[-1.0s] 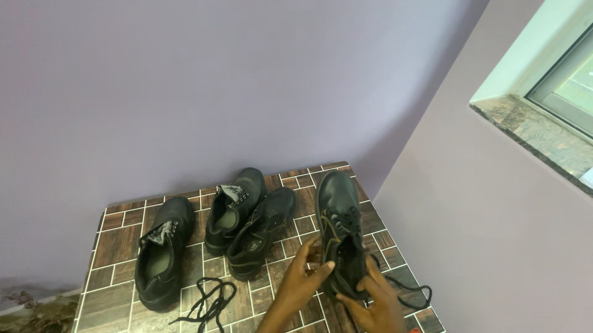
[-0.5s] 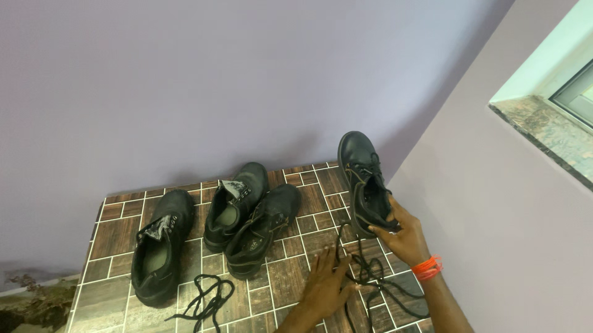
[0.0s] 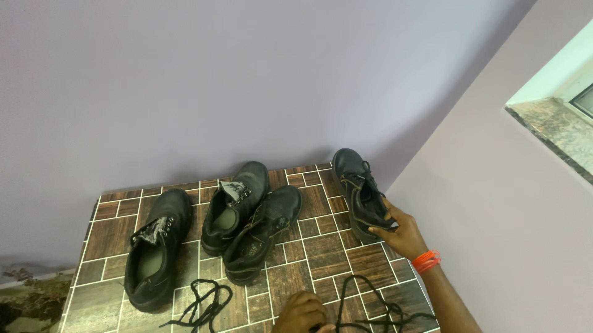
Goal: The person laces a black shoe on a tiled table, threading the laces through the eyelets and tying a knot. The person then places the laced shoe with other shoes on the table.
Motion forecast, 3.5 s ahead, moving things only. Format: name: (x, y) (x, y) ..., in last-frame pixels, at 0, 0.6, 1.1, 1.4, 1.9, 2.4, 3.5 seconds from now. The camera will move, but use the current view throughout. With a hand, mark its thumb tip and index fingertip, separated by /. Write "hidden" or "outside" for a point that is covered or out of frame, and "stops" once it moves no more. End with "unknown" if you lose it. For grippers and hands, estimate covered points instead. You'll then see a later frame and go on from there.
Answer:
black laced shoe: (359, 194) (350, 190) (351, 189) (351, 189) (357, 191) (348, 182) (348, 182)
left hand: (336, 329)/(325, 322) (334, 293)/(329, 265) (353, 257)/(345, 219) (358, 255)/(351, 216) (332, 264)/(328, 236) (296, 282)/(295, 262) (250, 279)/(204, 258)
right hand: (372, 228)/(382, 223) (362, 224)/(373, 197) (353, 228)/(373, 211) (353, 227)/(374, 208) (365, 224)/(391, 210) (366, 232)/(375, 233) outside

